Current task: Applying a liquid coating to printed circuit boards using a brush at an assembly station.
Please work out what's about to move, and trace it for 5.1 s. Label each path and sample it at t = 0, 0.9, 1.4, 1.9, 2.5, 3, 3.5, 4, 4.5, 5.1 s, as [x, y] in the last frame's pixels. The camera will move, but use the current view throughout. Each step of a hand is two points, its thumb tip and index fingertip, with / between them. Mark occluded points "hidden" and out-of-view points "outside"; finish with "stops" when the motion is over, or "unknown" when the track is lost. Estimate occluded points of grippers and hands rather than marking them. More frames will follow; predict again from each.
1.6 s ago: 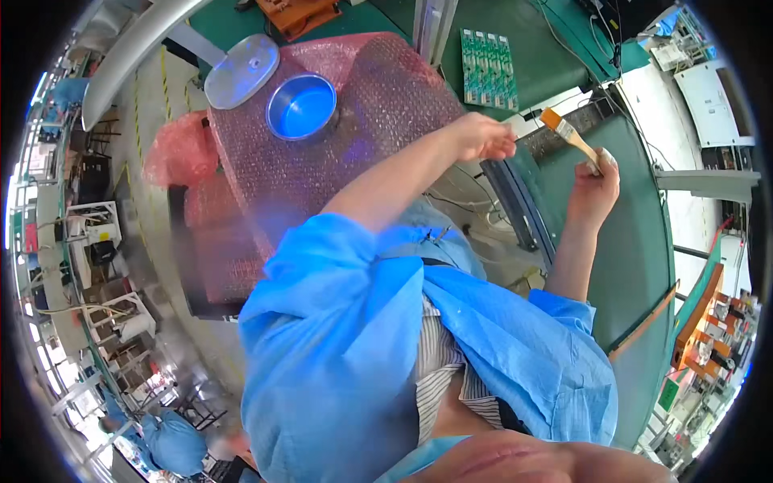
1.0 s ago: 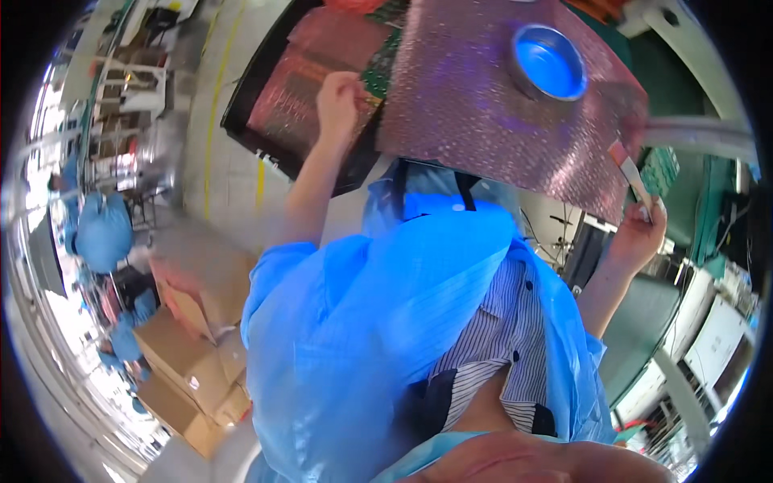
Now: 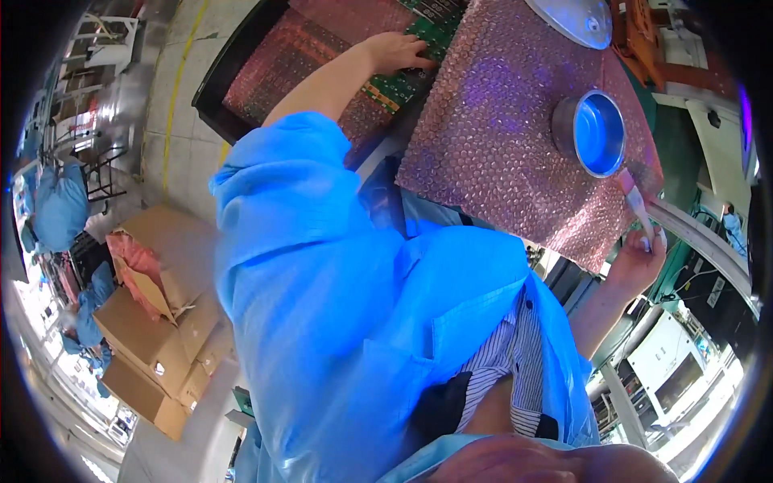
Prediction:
flat wooden-handled brush: [636, 202] [611, 158] [632, 182] [649, 180] [644, 190] [656, 211] [654, 208] [650, 197] [640, 211] [638, 211]
green circuit board panel: [407, 66] [404, 119] [506, 144] [523, 149] [535, 158] [546, 166] [536, 157] [532, 153] [524, 148] [526, 137]
left hand: [396, 63]/[429, 58] [402, 115]/[429, 97] [498, 123]/[531, 131] [519, 135]/[537, 144] unknown
right hand: [661, 241]/[658, 227] [630, 170]/[627, 163] [652, 197]/[650, 188] [668, 207]/[668, 194] [648, 220]/[653, 205] [656, 241]/[666, 229] [669, 231]/[666, 213] [665, 220]/[661, 199] [658, 230]/[654, 211] [656, 229]/[651, 211]

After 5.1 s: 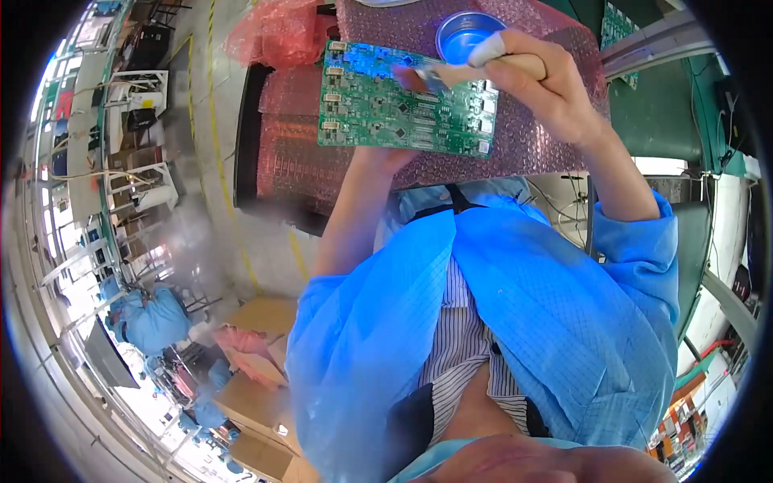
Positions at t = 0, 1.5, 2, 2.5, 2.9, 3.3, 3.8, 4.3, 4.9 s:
flat wooden-handled brush: [463, 74] [564, 57] [451, 92] [447, 98] [474, 69] [485, 87] [461, 87] [470, 85] [517, 46]
green circuit board panel: [408, 101] [426, 117] [443, 112] [444, 112] [439, 108] [434, 105] [430, 104] [420, 107] [411, 127]
left hand: [386, 94]/[417, 86] [401, 113]/[431, 108] [431, 97]/[463, 94] [432, 104]/[459, 95] unknown
right hand: [501, 67]/[484, 60] [593, 52]/[584, 45] [498, 110]/[485, 92] [487, 104]/[475, 91] [514, 67]/[494, 58] [516, 75]/[498, 73] [503, 78]/[483, 70] [507, 81]/[490, 75] [542, 41]/[532, 37]

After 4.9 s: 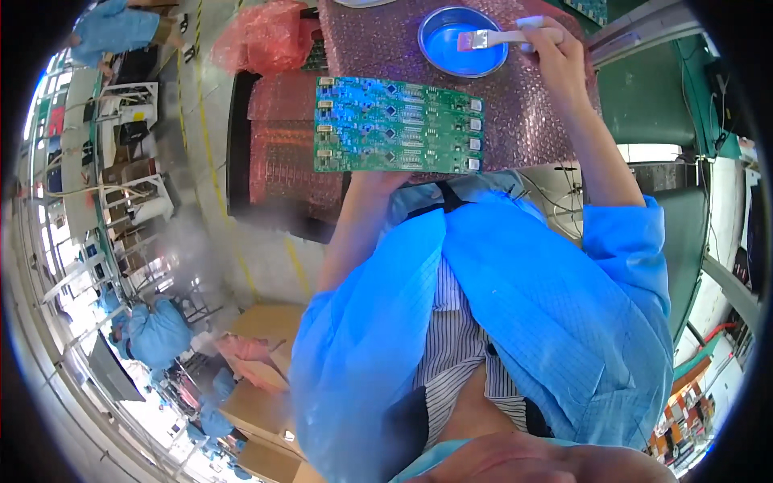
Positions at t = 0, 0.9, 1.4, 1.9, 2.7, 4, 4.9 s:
flat wooden-handled brush: [501, 37] [547, 46] [444, 105] [422, 125] [468, 97] [389, 150] [457, 76]
green circuit board panel: [399, 126] [414, 120] [433, 113] [428, 109] [419, 110] [406, 108] [394, 99]
left hand: [376, 122]/[405, 116] [396, 119]/[420, 113] [420, 104]/[450, 99] [420, 107]/[451, 99] [406, 104]/[435, 99] [403, 111]/[431, 100] [375, 91]/[410, 80]
right hand: [526, 31]/[516, 28] [573, 40]/[567, 33] [498, 114]/[485, 94] [467, 137]/[454, 123] [492, 86]/[477, 84] [429, 152]/[437, 144] [486, 66]/[464, 62]

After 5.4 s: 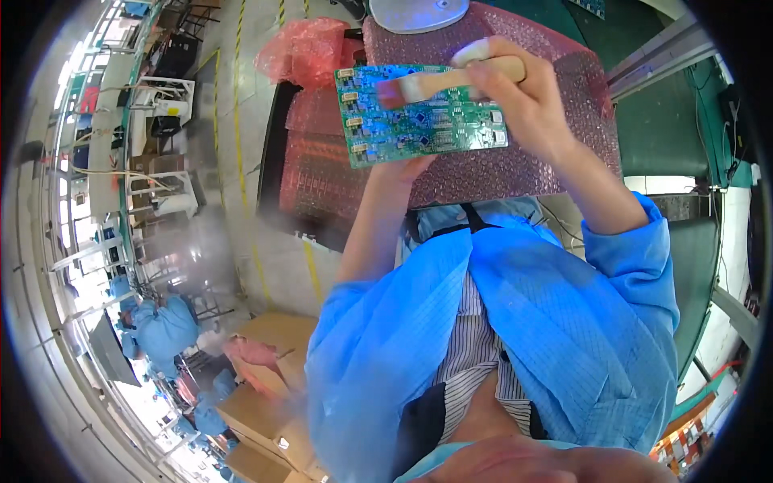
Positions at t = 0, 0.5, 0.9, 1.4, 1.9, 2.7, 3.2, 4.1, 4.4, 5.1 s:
flat wooden-handled brush: [442, 81] [453, 59] [448, 58] [440, 102] [473, 92] [465, 89] [470, 66] [438, 58] [432, 68] [452, 43]
green circuit board panel: [420, 112] [428, 118] [428, 119] [423, 117] [406, 119] [397, 129] [395, 130] [356, 74] [355, 70] [364, 87]
left hand: [401, 104]/[430, 86] [394, 100]/[430, 88] [400, 104]/[431, 91] [405, 109]/[430, 94] [391, 113]/[412, 102] [365, 117]/[392, 99] [362, 111]/[388, 96] [333, 64]/[356, 49] [337, 63]/[357, 49] [338, 76]/[359, 60]
right hand: [483, 66]/[466, 59] [490, 49]/[474, 42] [488, 50]/[474, 46] [475, 85]/[457, 85] [489, 89]/[473, 86] [499, 81]/[484, 72] [483, 57]/[470, 53] [462, 47]/[447, 44] [461, 54]/[445, 49] [467, 36]/[455, 31]

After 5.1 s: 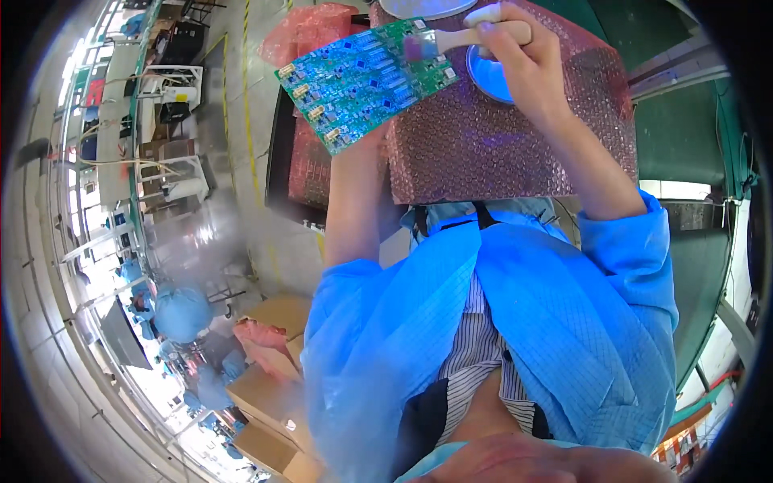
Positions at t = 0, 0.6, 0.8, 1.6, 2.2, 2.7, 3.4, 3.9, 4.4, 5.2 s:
flat wooden-handled brush: [459, 39] [419, 23] [394, 45] [458, 61] [453, 30] [441, 35] [443, 51] [411, 39] [433, 56] [438, 83]
green circuit board panel: [367, 81] [374, 90] [374, 93] [351, 82] [362, 108] [363, 106] [357, 113] [361, 109] [359, 104] [336, 109]
left hand: [340, 70]/[361, 52] [344, 71]/[370, 52] [340, 73]/[368, 54] [330, 74]/[353, 53] [329, 78]/[355, 53] [327, 93]/[355, 71] [322, 97]/[353, 77] [325, 91]/[357, 70] [328, 92]/[355, 71] [318, 99]/[338, 73]
right hand: [476, 31]/[462, 24] [440, 12]/[432, 14] [447, 16]/[436, 19] [474, 54]/[458, 48] [480, 23]/[475, 23] [466, 29]/[459, 26] [471, 46]/[455, 40] [450, 24]/[438, 25] [453, 47]/[440, 45] [470, 72]/[450, 65]

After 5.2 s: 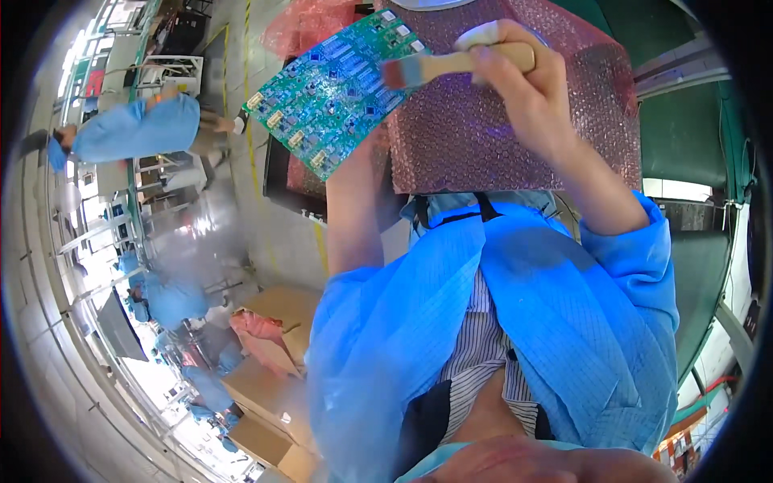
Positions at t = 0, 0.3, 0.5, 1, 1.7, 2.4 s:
flat wooden-handled brush: [448, 64] [445, 73] [453, 67] [429, 108] [469, 39] [414, 43]
green circuit board panel: [339, 92] [337, 92] [338, 91] [341, 97] [352, 101] [365, 106]
left hand: [321, 80]/[343, 55] [320, 77]/[342, 53] [314, 80]/[335, 49] [312, 85]/[334, 58] [329, 83]/[347, 57] [328, 87]/[361, 61]
right hand: [481, 54]/[461, 46] [479, 63]/[461, 54] [478, 60]/[464, 50] [472, 117]/[458, 101] [493, 25]/[484, 28] [465, 23]/[450, 14]

